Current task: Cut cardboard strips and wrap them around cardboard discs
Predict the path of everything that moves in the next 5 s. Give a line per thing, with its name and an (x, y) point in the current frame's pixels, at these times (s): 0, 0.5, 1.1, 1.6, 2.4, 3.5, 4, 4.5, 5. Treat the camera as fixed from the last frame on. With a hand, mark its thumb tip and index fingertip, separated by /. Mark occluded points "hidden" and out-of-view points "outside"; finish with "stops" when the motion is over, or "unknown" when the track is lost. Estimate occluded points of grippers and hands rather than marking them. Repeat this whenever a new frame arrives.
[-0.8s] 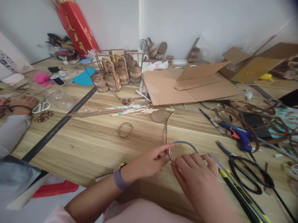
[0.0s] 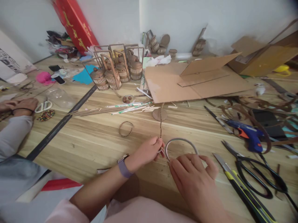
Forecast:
white tape roll: (182, 153) (179, 155) (180, 155) (177, 157) (187, 152) (186, 162) (187, 162) (186, 165) (181, 173)
cardboard strip with white tape: (161, 141) (159, 137) (158, 134) (156, 133) (158, 146) (150, 133) (126, 144) (129, 141) (127, 141)
left hand: (162, 138)/(163, 149) (160, 136)/(162, 145) (159, 132)/(161, 142) (156, 133)/(159, 140) (156, 149)/(159, 154) (147, 138)/(150, 148) (147, 138)/(156, 139) (167, 153)/(162, 153) (170, 155)/(165, 152)
right hand: (176, 162)/(173, 170) (172, 166)/(170, 173) (174, 166)/(169, 170) (173, 169)/(166, 172) (179, 156)/(180, 161) (178, 175)/(178, 179) (180, 174)/(185, 179) (180, 175)/(184, 182) (176, 193)/(181, 202)

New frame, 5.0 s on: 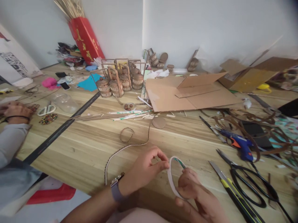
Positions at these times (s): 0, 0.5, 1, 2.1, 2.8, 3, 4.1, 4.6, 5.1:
white tape roll: (179, 177) (183, 153) (193, 138) stops
cardboard strip with white tape: (129, 146) (121, 149) (132, 147) (184, 167) (153, 163) (153, 162) (164, 163) (167, 161) (175, 165)
large cardboard disc: (128, 200) (128, 200) (136, 189) (251, 167) (161, 161) (161, 161) (164, 160) (166, 159) (168, 158)
left hand: (169, 160)/(164, 157) (120, 152)/(118, 149) (130, 148)/(130, 152) (158, 171)/(158, 167) (144, 163)/(146, 162) (147, 163)/(145, 160) (159, 162)/(161, 164) (161, 161)/(166, 163) (166, 162)/(166, 166)
right hand: (175, 196)/(180, 205) (164, 166)/(165, 153) (144, 191)/(144, 184) (245, 167)/(235, 161) (165, 162)/(157, 161) (165, 163)/(157, 162) (167, 162)/(166, 171) (166, 161)/(164, 169) (172, 166)/(167, 156)

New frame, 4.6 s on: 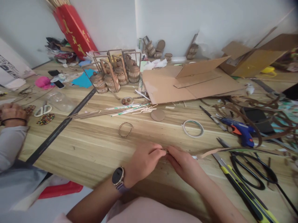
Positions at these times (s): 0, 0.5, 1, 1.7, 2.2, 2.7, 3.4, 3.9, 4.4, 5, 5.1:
cardboard strip with white tape: (166, 153) (174, 156) (181, 158) (172, 157) (171, 156) (178, 195) (189, 162) (162, 143) (167, 142) (122, 170) (122, 170)
large cardboard disc: (165, 151) (168, 150) (165, 151) (164, 152) (162, 152) (149, 147) stops
black scissors: (241, 163) (241, 163) (241, 163) (241, 163) (241, 163) (241, 163) (244, 163) (245, 164) (223, 165) (184, 168) (184, 168)
left hand: (161, 153)/(166, 154) (166, 154)/(166, 157) (166, 154)/(167, 157) (168, 157)/(171, 158) (168, 158)/(170, 158) (178, 157)/(182, 152) (195, 163)/(188, 166) (165, 141)/(162, 149) (167, 141)/(169, 147) (170, 147)/(168, 155) (170, 148)/(168, 156)
right hand: (166, 153)/(164, 160) (172, 157)/(167, 148) (194, 160)/(191, 158) (179, 151)/(179, 156) (174, 151)/(175, 157) (188, 156)/(185, 158) (201, 152)/(190, 150) (242, 168)/(238, 160) unknown

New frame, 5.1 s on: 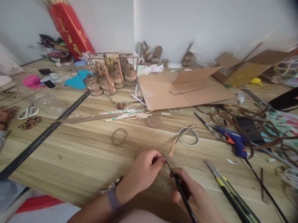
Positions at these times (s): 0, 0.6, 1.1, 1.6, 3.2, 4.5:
cardboard strip with white tape: (112, 185) (161, 161) (132, 168) (163, 137) (149, 129) (152, 128)
black scissors: (180, 186) (185, 178) (187, 172) (187, 172) (183, 185) (175, 181)
left hand: (165, 159)/(162, 168) (163, 159)/(166, 164) (168, 174)/(177, 161) (172, 170)/(181, 160) (164, 160)/(164, 145) (164, 164)/(165, 145)
right hand: (167, 188)/(169, 181) (186, 181)/(180, 166) (176, 177)/(177, 184) (188, 165)/(183, 169) (181, 198)/(171, 172) (174, 187)/(166, 186)

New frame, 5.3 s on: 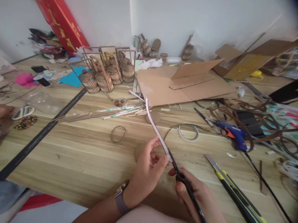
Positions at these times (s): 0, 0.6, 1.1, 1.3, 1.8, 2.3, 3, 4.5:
cardboard strip with white tape: (156, 129) (155, 131) (157, 133) (157, 133) (159, 136) (158, 141) (159, 142) (160, 145)
black scissors: (182, 180) (179, 180) (178, 180) (178, 179) (178, 179) (179, 184) (177, 183) (176, 185)
left hand: (166, 154)/(159, 138) (166, 153)/(164, 167) (167, 155)/(164, 168) (168, 155)/(166, 168) (168, 155)/(165, 169) (164, 154)/(161, 166) stops
right hand: (174, 178)/(168, 178) (174, 187)/(165, 178) (174, 184)/(163, 180) (175, 181)/(164, 178) (175, 182)/(164, 181) (174, 187)/(165, 183) (171, 185)/(163, 186) (171, 188)/(164, 189)

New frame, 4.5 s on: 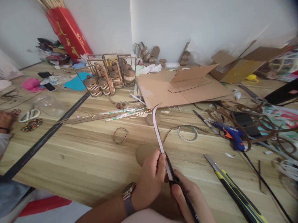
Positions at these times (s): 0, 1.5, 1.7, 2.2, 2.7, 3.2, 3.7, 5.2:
cardboard strip with white tape: (161, 145) (172, 152) (181, 167) (153, 170) (131, 189) (118, 209) (118, 212) (149, 160)
black scissors: (176, 181) (224, 182) (224, 182) (224, 182) (215, 189) (196, 189) (197, 192) (225, 160)
left hand: (163, 154)/(162, 167) (179, 164)/(174, 180) (172, 156)/(172, 175) (159, 120)/(165, 124) (176, 154)/(173, 166) (175, 164)/(173, 178) (175, 166)/(172, 180) (140, 96)/(144, 99)
right hand: (171, 184)/(165, 188) (173, 149)/(168, 142) (172, 147)/(165, 146) (174, 167)/(170, 161) (206, 186)/(201, 168) (186, 201)/(179, 182) (187, 200)/(177, 186) (206, 168)/(202, 156)

